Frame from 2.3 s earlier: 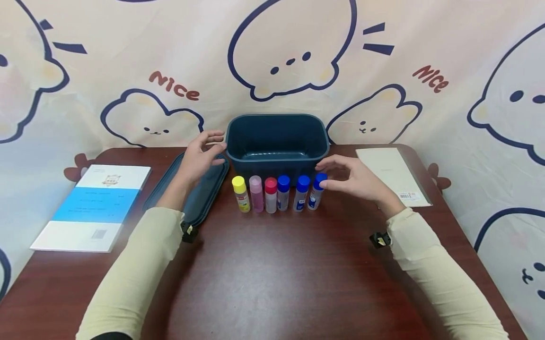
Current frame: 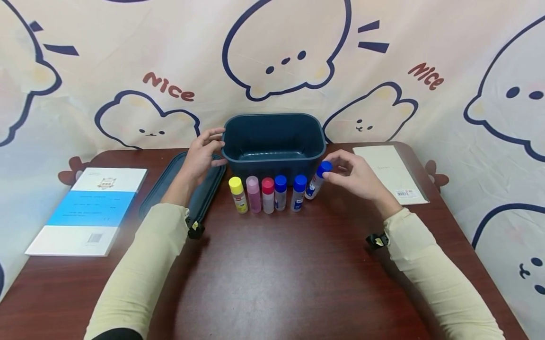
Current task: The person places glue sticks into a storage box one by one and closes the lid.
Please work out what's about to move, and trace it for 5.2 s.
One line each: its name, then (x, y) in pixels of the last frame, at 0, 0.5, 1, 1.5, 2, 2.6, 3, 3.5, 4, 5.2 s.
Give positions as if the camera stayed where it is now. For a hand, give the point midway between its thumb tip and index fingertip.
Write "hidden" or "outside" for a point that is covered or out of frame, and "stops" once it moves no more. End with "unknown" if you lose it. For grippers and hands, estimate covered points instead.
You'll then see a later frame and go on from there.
blue-capped glue stick: (318, 180) (320, 172) (320, 164) (319, 160) (318, 156) (317, 144) (313, 138) (305, 133) (296, 132) (289, 132)
right hand: (318, 168) (325, 162) (329, 152) (329, 148) (330, 142) (333, 131) (327, 126) (309, 117) (295, 115) (282, 118)

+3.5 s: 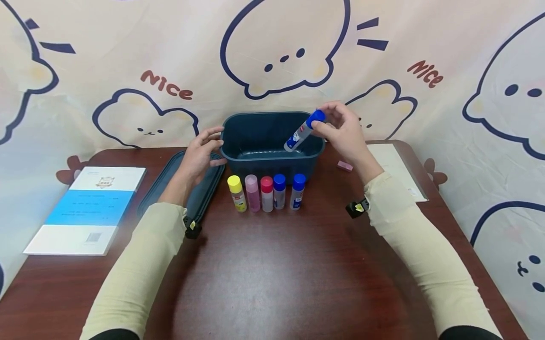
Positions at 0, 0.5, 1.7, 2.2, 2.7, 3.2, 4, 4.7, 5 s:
blue-capped glue stick: (304, 131) (294, 130) (288, 131) (286, 134) stops
right hand: (308, 116) (294, 113) (281, 116) (278, 121) (278, 123) (278, 126) (278, 122) (280, 117) (282, 114)

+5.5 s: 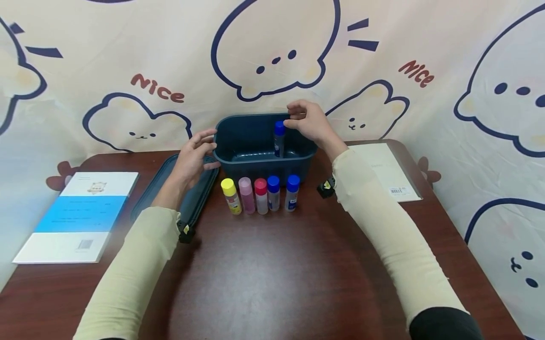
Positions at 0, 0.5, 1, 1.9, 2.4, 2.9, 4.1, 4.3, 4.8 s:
right hand: (280, 115) (280, 117) (281, 124) (283, 134) (283, 145) (282, 156) (280, 182) stops

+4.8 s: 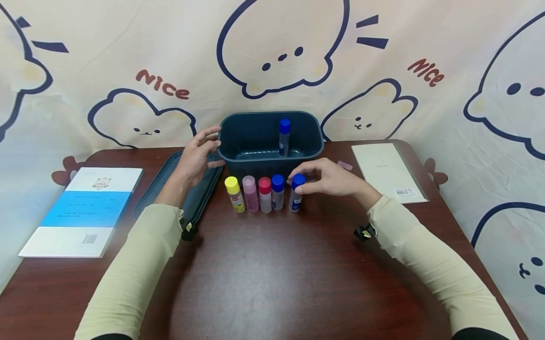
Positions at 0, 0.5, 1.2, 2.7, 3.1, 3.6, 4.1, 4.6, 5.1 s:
blue-capped glue stick: (297, 193) (297, 185) (298, 172) (283, 143) (282, 133) (284, 134) (287, 137) stops
right hand: (287, 184) (288, 176) (290, 162) (286, 121) (288, 116) (285, 118) (281, 124) (277, 124) (276, 127)

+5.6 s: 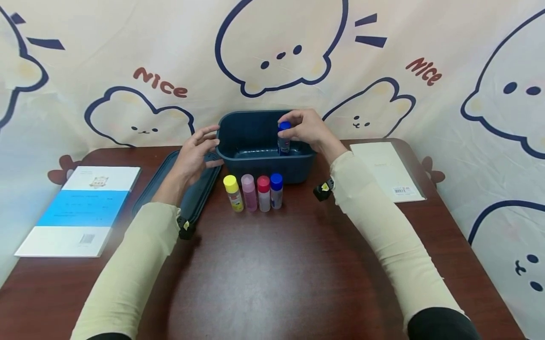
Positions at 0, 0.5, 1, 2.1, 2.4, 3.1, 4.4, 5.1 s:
right hand: (274, 128) (272, 131) (272, 134) (273, 133) (275, 131) (279, 124) (275, 134) (271, 160)

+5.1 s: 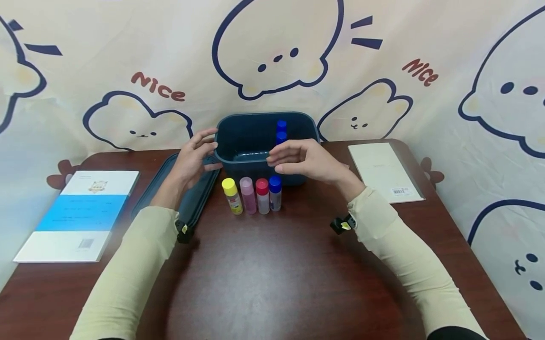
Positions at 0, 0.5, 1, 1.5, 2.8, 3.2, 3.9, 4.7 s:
blue-capped glue stick: (275, 193) (275, 193) (275, 193) (275, 192) (278, 185) (280, 175) (277, 159) (270, 143)
right hand: (268, 162) (266, 176) (266, 183) (268, 186) (270, 174) (271, 162) (270, 141) (272, 126)

